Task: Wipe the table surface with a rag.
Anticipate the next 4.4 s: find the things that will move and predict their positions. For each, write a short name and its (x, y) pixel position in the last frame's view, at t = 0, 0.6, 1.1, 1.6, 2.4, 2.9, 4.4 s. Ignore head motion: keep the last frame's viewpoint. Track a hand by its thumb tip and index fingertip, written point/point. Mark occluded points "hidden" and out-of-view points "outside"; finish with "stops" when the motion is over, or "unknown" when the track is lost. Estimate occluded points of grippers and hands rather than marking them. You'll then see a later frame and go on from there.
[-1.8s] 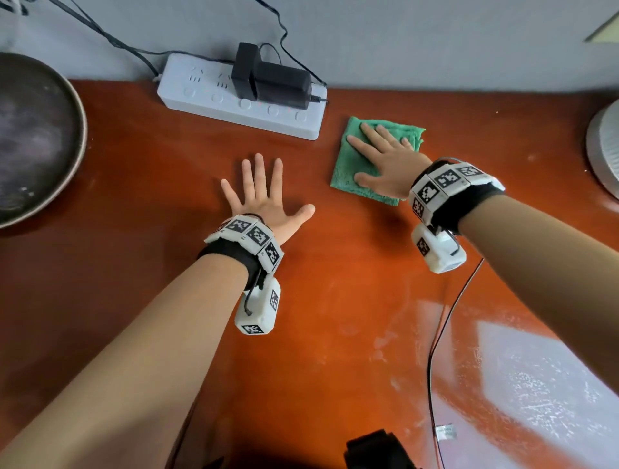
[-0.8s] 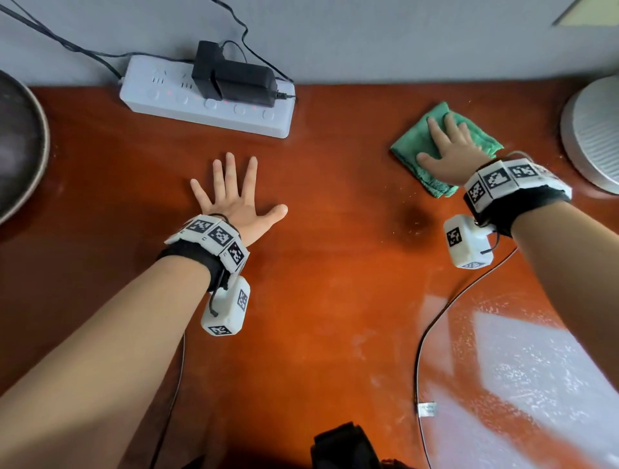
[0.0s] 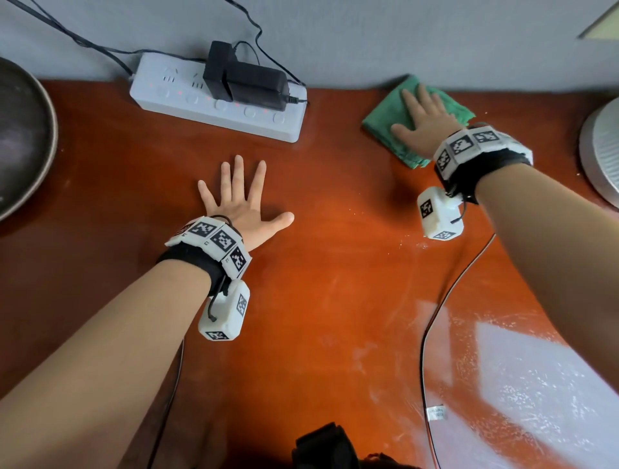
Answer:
green folded rag: (416, 121) (492, 189) (469, 152) (401, 150) (370, 145) hidden (469, 294)
right hand: (391, 129)/(403, 91) (469, 184)/(502, 162) (450, 145)/(485, 124) (370, 155)/(391, 122) (345, 160)/(349, 120) unknown

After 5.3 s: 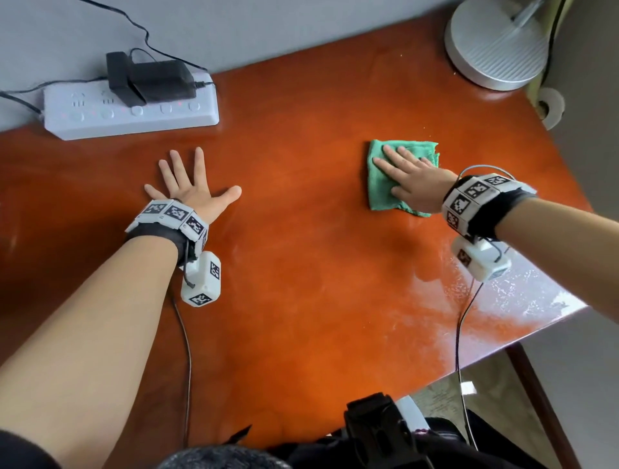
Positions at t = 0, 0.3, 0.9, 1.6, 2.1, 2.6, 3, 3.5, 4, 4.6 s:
green folded rag: (402, 176) (350, 210) (363, 288) (435, 234) (423, 210) (514, 219) (456, 285) (441, 209) (480, 224) (437, 257)
left hand: (238, 188)/(199, 152) (239, 188)/(200, 152) (238, 187)/(199, 153) (239, 186)/(199, 152) (237, 182)/(199, 143) (351, 181)/(328, 136) (352, 187)/(330, 142) (351, 185)/(331, 141) (352, 186)/(332, 142) (282, 256)/(256, 216)
right hand: (391, 189)/(374, 157) (341, 232)/(317, 200) (371, 319)/(335, 308) (406, 246)/(405, 206) (392, 225)/(393, 186) (482, 217)/(496, 188) (422, 319)/(428, 254) (399, 208)/(429, 179) (442, 218)/(472, 192) (401, 268)/(411, 226)

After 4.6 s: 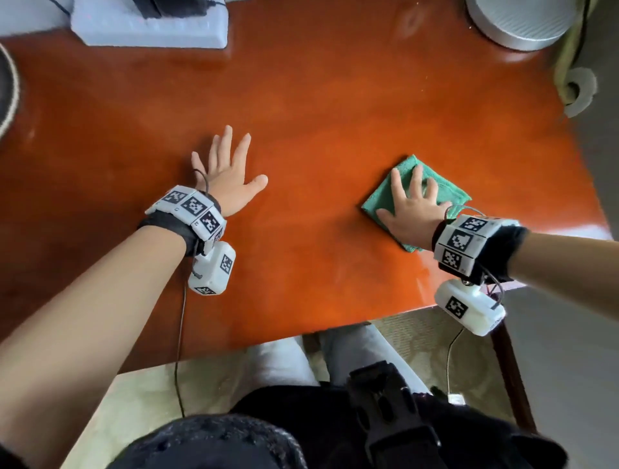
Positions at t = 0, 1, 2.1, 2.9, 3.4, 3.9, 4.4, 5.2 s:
green folded rag: (414, 202) (286, 291) (401, 224) (410, 234) (471, 173) (431, 186) (528, 132) (539, 116)
left hand: (263, 175)/(246, 134) (191, 221)/(176, 195) (399, 240)/(423, 210) (410, 262)/(445, 249) (481, 198)/(503, 173) (430, 211)/(464, 191) (534, 152)/(560, 129) (543, 138)/(569, 114)
right hand: (377, 207)/(395, 169) (307, 324)/(274, 317) (494, 200)/(498, 173) (556, 201)/(573, 175) (561, 195)/(571, 174) (559, 185)/(585, 168) (560, 182)/(583, 167) (537, 194)/(583, 168)

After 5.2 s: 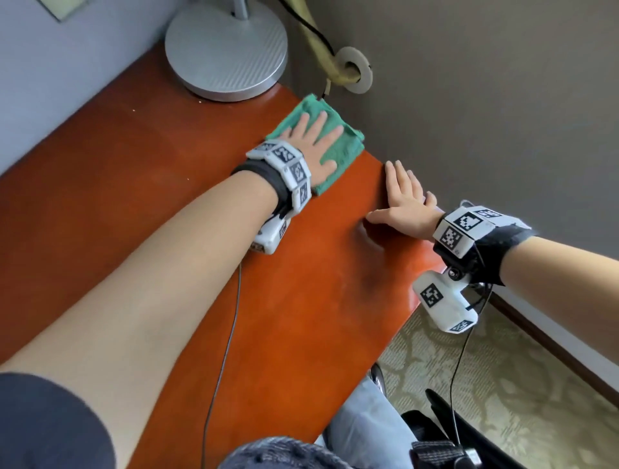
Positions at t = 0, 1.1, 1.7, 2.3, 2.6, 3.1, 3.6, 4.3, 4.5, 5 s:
green folded rag: (315, 143) (290, 237) (211, 298) (176, 263) (184, 228) (194, 201) (172, 241) (254, 170) (190, 194) (91, 276)
left hand: (333, 162)/(339, 124) (305, 264)/(319, 226) (238, 316)/(234, 274) (206, 273)/(198, 231) (213, 239)/(207, 199) (223, 212)/(216, 173) (202, 257)/(196, 212) (274, 195)/(279, 152) (213, 217)/(216, 172) (125, 291)/(113, 242)
right hand: (364, 216)/(385, 163) (360, 212)/(384, 162) (332, 192)/(345, 154) (327, 172)/(336, 140) (320, 181)/(330, 143) (320, 177)/(330, 142) (320, 178)/(331, 142) (328, 172)/(330, 142) (327, 174)/(331, 143) (324, 177)/(330, 144)

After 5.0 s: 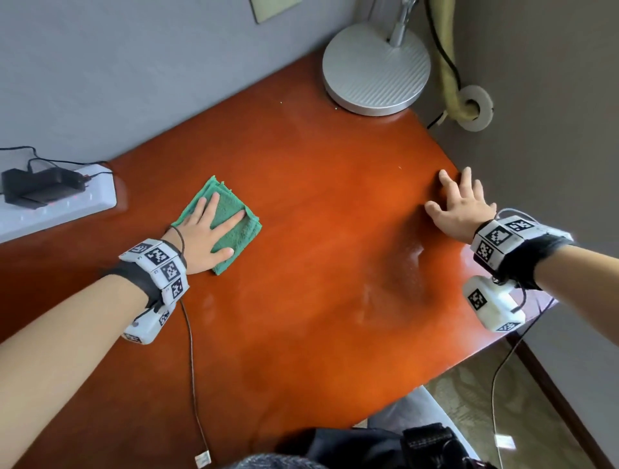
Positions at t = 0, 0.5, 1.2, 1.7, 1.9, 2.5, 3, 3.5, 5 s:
green folded rag: (216, 224) (231, 161) (311, 118) (307, 139) (283, 116) (405, 164) (318, 148) (380, 162) (402, 165)
left hand: (233, 245)/(238, 203) (257, 169)/(246, 138) (329, 140)/(334, 104) (319, 167)/(333, 129) (302, 135)/(298, 96) (406, 194)/(436, 164) (327, 177)/(346, 139) (380, 192)/(411, 160) (258, 223)/(227, 195)
right hand: (426, 203)/(439, 174) (424, 202)/(440, 173) (422, 204)/(441, 172) (424, 203)/(441, 173) (422, 204)/(441, 172) (425, 204)/(445, 178) (424, 208)/(441, 172) (433, 205)/(448, 172) (383, 193)/(372, 159)

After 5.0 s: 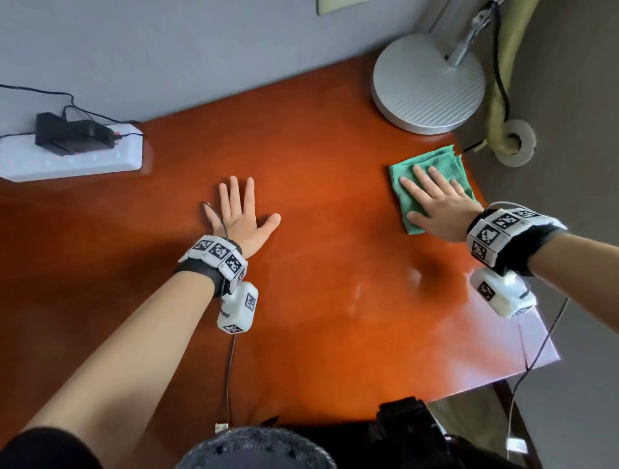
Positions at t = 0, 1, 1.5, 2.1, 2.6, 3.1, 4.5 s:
green folded rag: (431, 189) (483, 275) (448, 213) (467, 222) (455, 311) (476, 371) (526, 394)
left hand: (276, 215)/(251, 181) (283, 217)/(256, 179) (285, 216)/(255, 178) (284, 217)/(256, 178) (283, 216)/(255, 178) (305, 232)/(293, 186) (479, 378)/(481, 361)
right hand: (407, 212)/(403, 175) (443, 275)/(470, 249) (409, 222)/(425, 190) (432, 232)/(443, 199) (424, 327)/(431, 288) (449, 395)/(465, 346) (542, 384)/(564, 400)

